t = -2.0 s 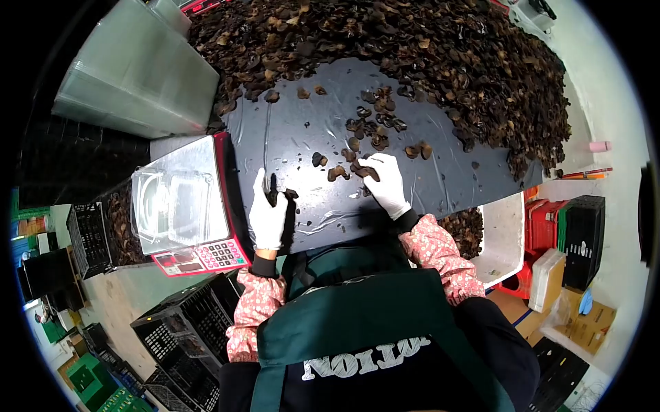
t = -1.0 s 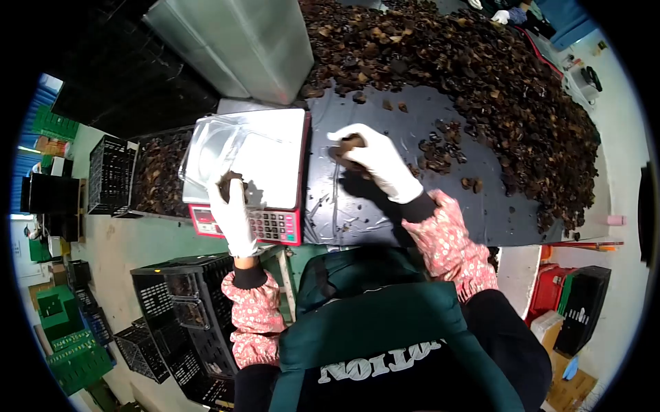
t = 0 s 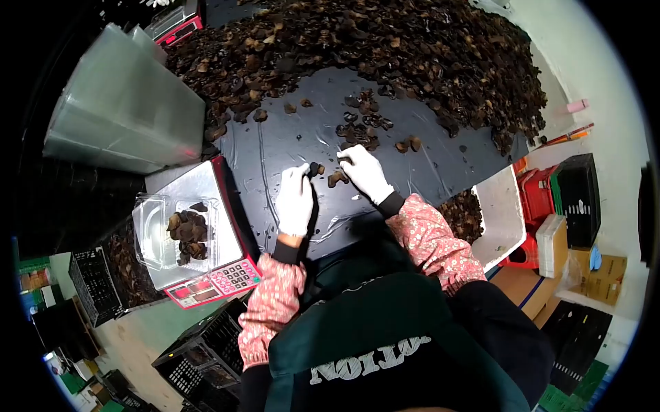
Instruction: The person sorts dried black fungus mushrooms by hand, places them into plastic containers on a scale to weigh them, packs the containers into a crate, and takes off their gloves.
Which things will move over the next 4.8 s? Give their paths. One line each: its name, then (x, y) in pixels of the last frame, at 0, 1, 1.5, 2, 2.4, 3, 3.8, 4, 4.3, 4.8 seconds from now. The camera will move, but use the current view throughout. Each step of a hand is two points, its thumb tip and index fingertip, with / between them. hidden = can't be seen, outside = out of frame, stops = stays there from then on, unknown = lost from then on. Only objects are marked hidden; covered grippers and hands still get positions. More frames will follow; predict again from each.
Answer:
handful of black fungus: (313, 170) (330, 177) (311, 160) (319, 143) (317, 159) (341, 158) (163, 267) (177, 264) (179, 245) hidden
handful of black fungus: hidden (373, 136) (379, 155) (399, 157) (349, 139) (376, 156) (197, 211) (171, 251) (174, 236) hidden
left hand: (304, 179)/(305, 166) (331, 178)/(328, 172) (311, 155)/(316, 146) (322, 140)/(315, 136) (314, 151)/(319, 144) (343, 158)/(339, 154) (164, 262)/(158, 257) (163, 266)/(156, 257) (183, 250)/(157, 246) (198, 241)/(162, 230)
right hand: (345, 163)/(341, 151) (380, 139)/(381, 131) (381, 158)/(378, 144) (396, 139)/(390, 141) (351, 131)/(350, 130) (374, 163)/(379, 141) (204, 219)/(194, 210) (181, 266)/(169, 263) (188, 226)/(162, 231) (372, 147)/(370, 137)

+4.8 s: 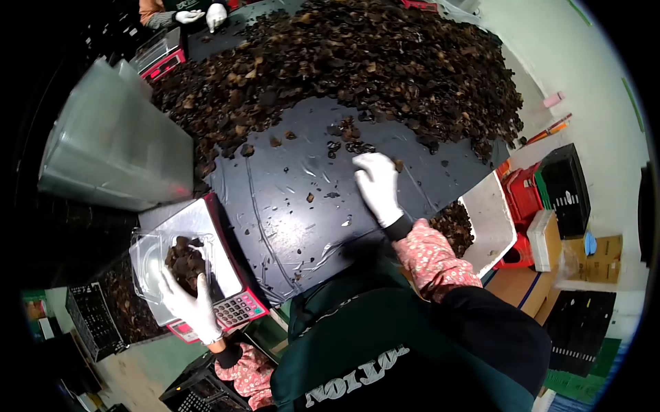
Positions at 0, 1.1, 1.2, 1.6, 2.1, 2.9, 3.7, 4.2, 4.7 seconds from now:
handful of black fungus: hidden (326, 141) (331, 130) (315, 137) (334, 116) (315, 137) (346, 149) (337, 143) (329, 153)
left hand: (198, 276)/(163, 267) (325, 142)/(325, 133) (333, 133)/(330, 123) (321, 138)/(318, 135) (342, 115)/(335, 112) (308, 128)/(315, 126) (362, 158)/(356, 149) (340, 145)/(333, 138) (335, 152)/(330, 154)
right hand: (356, 174)/(354, 165) (398, 150)/(393, 150) (399, 149)/(395, 152) (363, 134)/(368, 127) (348, 131)/(353, 119) (350, 125)/(348, 117) (395, 142)/(389, 138) (366, 154)/(360, 141) (376, 176)/(371, 164)

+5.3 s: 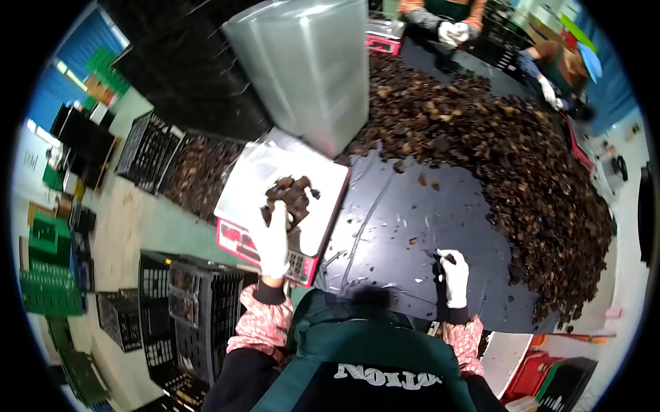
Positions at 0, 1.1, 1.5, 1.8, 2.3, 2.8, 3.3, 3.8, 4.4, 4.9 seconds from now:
left hand: (282, 205)/(276, 200) (287, 209)/(273, 188) (338, 246)/(336, 227) (360, 254)/(358, 244) (351, 263)/(351, 251) (278, 267)/(282, 257) (366, 251)/(370, 245) (367, 204)/(384, 206) (390, 229)/(397, 224) (391, 243)/(398, 238)
right hand: (441, 261)/(438, 254) (318, 181)/(312, 178) (388, 209)/(372, 206) (371, 245)/(358, 233) (386, 249)/(378, 243) (270, 195)/(269, 183) (398, 182)/(397, 174) (383, 214)/(383, 204) (438, 173)/(439, 167) (441, 183)/(440, 176)

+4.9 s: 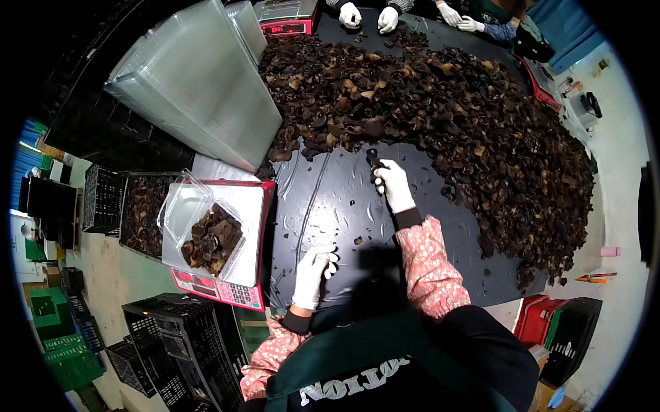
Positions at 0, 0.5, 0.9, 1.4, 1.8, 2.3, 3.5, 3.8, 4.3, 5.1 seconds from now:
clear plastic clamshell container: (200, 227) (200, 227) (200, 227) (200, 227) (200, 227) (200, 227) (200, 227) (200, 227) (208, 233) (219, 240)
handful of black fungus: (374, 165) (312, 230) (258, 253) (319, 262) (356, 279) (313, 263) hidden hidden hidden hidden
left hand: (326, 256)/(333, 248) (294, 284)/(300, 277) (239, 299)/(242, 291) (308, 267)/(307, 251) (349, 260)/(362, 256) (296, 253)/(311, 246) (354, 271)/(345, 240) (211, 297)/(199, 284) (202, 279)/(203, 266) (204, 286)/(198, 269)
right hand: (376, 170)/(374, 162) (318, 236)/(311, 230) (263, 256)/(257, 251) (324, 259)/(317, 254) (355, 279)/(356, 269) (355, 269)/(362, 253) (398, 271)/(398, 266) (251, 217)/(255, 209) (185, 183)/(189, 185) (245, 251)/(246, 258)

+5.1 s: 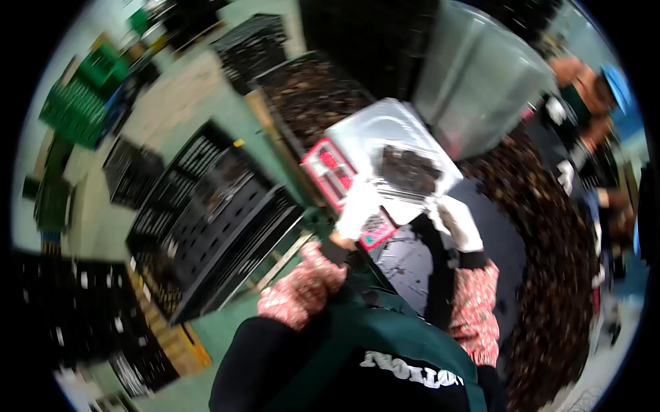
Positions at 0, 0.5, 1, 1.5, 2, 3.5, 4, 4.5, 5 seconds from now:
clear plastic clamshell container: (405, 172) (285, 182) (177, 227) hidden hidden hidden hidden hidden hidden
handful of black fungus: hidden (464, 266) (464, 266) (464, 266) (464, 266) (462, 246) (475, 216) (408, 183) (407, 186)
left hand: (371, 185)/(369, 169) (263, 208)/(273, 195) (166, 223)/(170, 225) (199, 149)/(192, 147) (531, 63)/(534, 54) (395, 186)/(388, 182) (400, 213)/(402, 204) (401, 212)/(403, 205) (467, 239)/(471, 231)
right hand: (441, 200)/(430, 205) (319, 246)/(315, 238) (344, 251)/(340, 247) (388, 261)/(383, 259) (440, 311)/(439, 308) (462, 245)/(477, 237) (484, 209)/(481, 207) (436, 199)/(444, 188) (501, 301)/(507, 300)

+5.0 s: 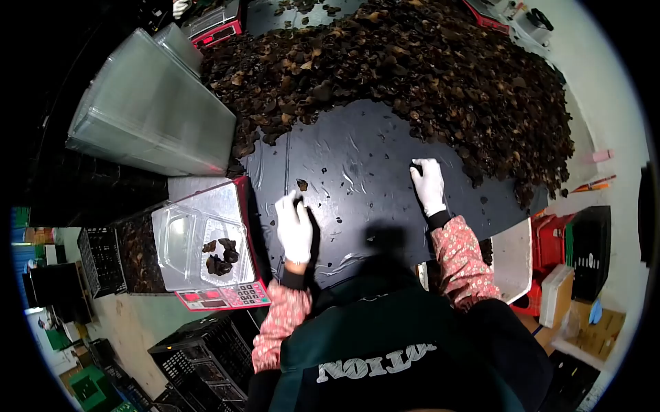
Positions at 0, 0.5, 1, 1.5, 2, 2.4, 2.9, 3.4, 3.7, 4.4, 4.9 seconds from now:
loose batch of black fungus: hidden (369, 73) (341, 90) (352, 121) (359, 159) (361, 171) (352, 192) (336, 199) (322, 201) (328, 205) (328, 205)
left hand: (303, 205)/(296, 196) (291, 152)/(272, 144) (321, 102)/(314, 97) (333, 115)/(319, 103) (321, 176)/(319, 166) (336, 173)/(324, 148) (329, 225)/(302, 198) (305, 239)/(294, 229) (314, 239)/(298, 217) (317, 252)/(290, 233) (334, 273)/(329, 254)
right hand: (412, 169)/(415, 160) (394, 110)/(404, 80) (352, 108)/(355, 87) (362, 104)/(374, 88) (390, 157)/(382, 138) (372, 156)/(375, 134) (417, 205)/(415, 180) (348, 191)/(348, 173) (339, 231)/(334, 204) (398, 172)/(395, 157) (395, 167)/(396, 150)

